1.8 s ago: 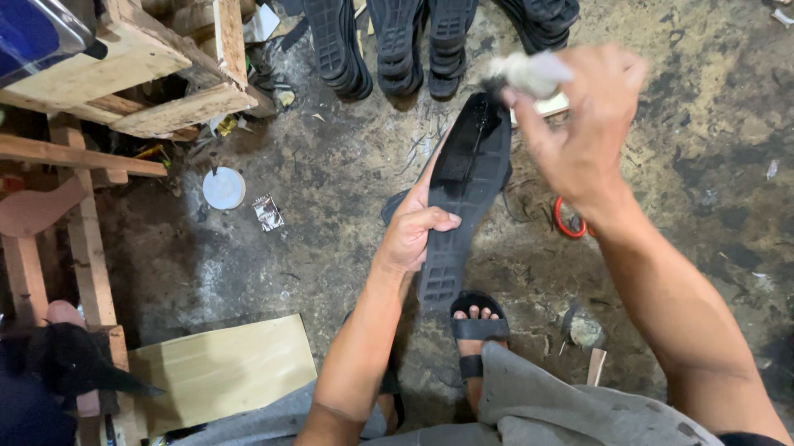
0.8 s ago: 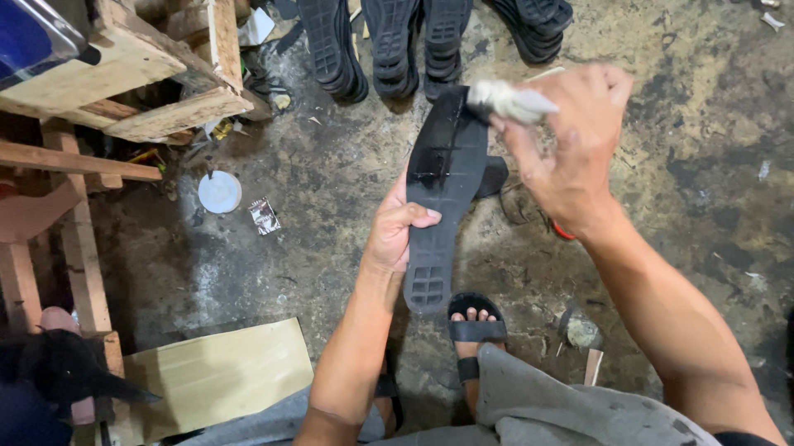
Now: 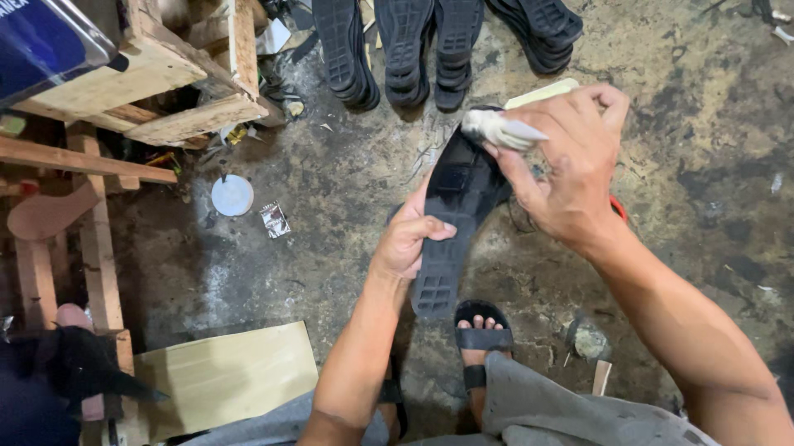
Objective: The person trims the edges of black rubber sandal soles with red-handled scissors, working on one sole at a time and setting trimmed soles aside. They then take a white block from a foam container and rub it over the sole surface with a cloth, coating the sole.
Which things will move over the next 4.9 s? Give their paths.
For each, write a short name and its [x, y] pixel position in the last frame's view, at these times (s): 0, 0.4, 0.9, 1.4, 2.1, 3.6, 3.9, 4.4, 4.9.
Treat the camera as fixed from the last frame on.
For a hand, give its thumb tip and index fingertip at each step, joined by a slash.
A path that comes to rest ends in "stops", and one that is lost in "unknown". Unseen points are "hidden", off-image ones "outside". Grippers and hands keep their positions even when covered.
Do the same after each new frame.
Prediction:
black rubber sandal sole: [455, 208] [439, 204] [440, 183] [456, 179] [455, 165] [444, 159] [442, 161] [432, 168] [448, 168]
white cloth wad applicator: [500, 130] [557, 92] [554, 92] [476, 165] [452, 215] [435, 236] [430, 251] [557, 94] [506, 146]
left hand: [445, 232]/[460, 154] [414, 191]/[437, 140] [397, 174]/[427, 139] [396, 168]/[451, 133] [385, 165]/[443, 134] [382, 156]/[426, 117] [380, 155]/[424, 118] [374, 162]/[423, 131] [387, 162]/[442, 128]
right hand: [507, 143]/[514, 127] [555, 102]/[565, 88] [543, 114]/[556, 102] [477, 173]/[486, 148] [458, 224]/[455, 200] [443, 250]/[434, 226] [445, 257]/[434, 235] [563, 107]/[565, 90] [507, 169]/[517, 149]

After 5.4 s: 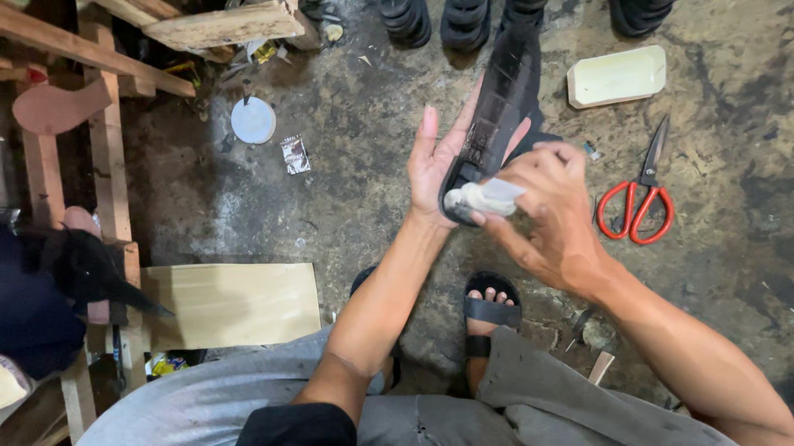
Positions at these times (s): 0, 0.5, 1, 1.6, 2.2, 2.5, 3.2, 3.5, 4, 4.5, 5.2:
black rubber sandal sole: [493, 124] [492, 122] [477, 113] [490, 120] [466, 147] [477, 149] [478, 151] [480, 158] [480, 163] [403, 134] [357, 117]
black rubber sandal sole: [518, 136] [518, 136] [518, 136] [518, 136] [518, 136] [518, 136] [518, 136] [518, 136] [518, 136] [518, 136] [496, 142]
white cloth wad applicator: [481, 199] [477, 201] [507, 187] [560, 115] [620, 62] [566, 121] [506, 183] [591, 97] [543, 110] [515, 149] [619, 74]
left hand: [426, 108]/[495, 82] [423, 106]/[486, 78] [402, 98]/[474, 65] [407, 99]/[489, 79] [412, 114]/[480, 90] [442, 121]/[483, 114] [441, 122]/[478, 119] [444, 132]/[482, 128] [439, 116]/[509, 115] [358, 108]/[399, 95] [483, 185]/[471, 150]
right hand: [482, 214]/[487, 186] [480, 223]/[481, 194] [500, 209]/[501, 188] [565, 135]/[570, 118] [609, 81]/[630, 70] [557, 138]/[570, 117] [509, 197]/[514, 172] [576, 129]/[586, 108] [529, 134]/[533, 115] [506, 165]/[514, 146] [612, 86]/[621, 69]

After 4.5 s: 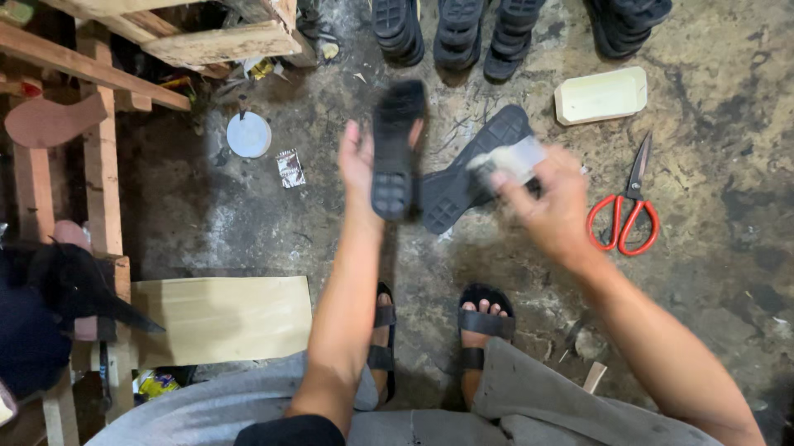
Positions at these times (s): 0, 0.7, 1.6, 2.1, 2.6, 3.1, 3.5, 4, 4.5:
black rubber sandal sole: [397, 149] [351, 132] stops
black rubber sandal sole: [471, 171] [486, 160] [500, 173] [486, 195] [485, 202] [491, 198] [488, 198] [471, 186] [466, 190]
white cloth wad applicator: [506, 164] [603, 92] [533, 143] [505, 167] [516, 149] [566, 97] [580, 94] [534, 154] [486, 191]
left hand: [352, 123]/[392, 111] [475, 198]/[464, 164] [439, 134]/[504, 107] [431, 133]/[508, 112] [435, 139]/[511, 129] [462, 150]/[520, 137] [456, 149]/[507, 143] [437, 139]/[476, 133] [441, 146]/[478, 137]
right hand: [498, 179]/[505, 161] [597, 104]/[605, 88] [519, 169]/[535, 144] [512, 172]/[520, 149] [516, 158]/[529, 138] [567, 104]/[581, 86] [562, 117]/[580, 101] [522, 183]/[534, 164] [492, 199]/[494, 175]

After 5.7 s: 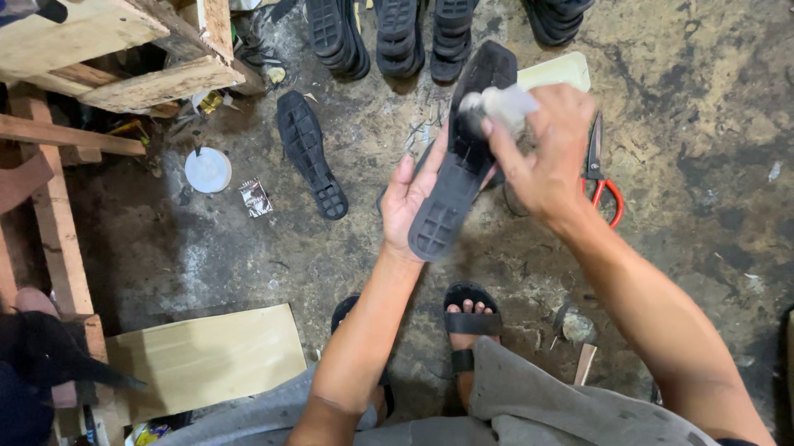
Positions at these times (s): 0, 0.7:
black rubber sandal sole: [464, 154] [450, 143]
white cloth wad applicator: [495, 109] [448, 208]
left hand: [407, 155]/[456, 122] [378, 148]/[437, 112]
right hand: [487, 127]/[500, 105] [457, 217]/[453, 193]

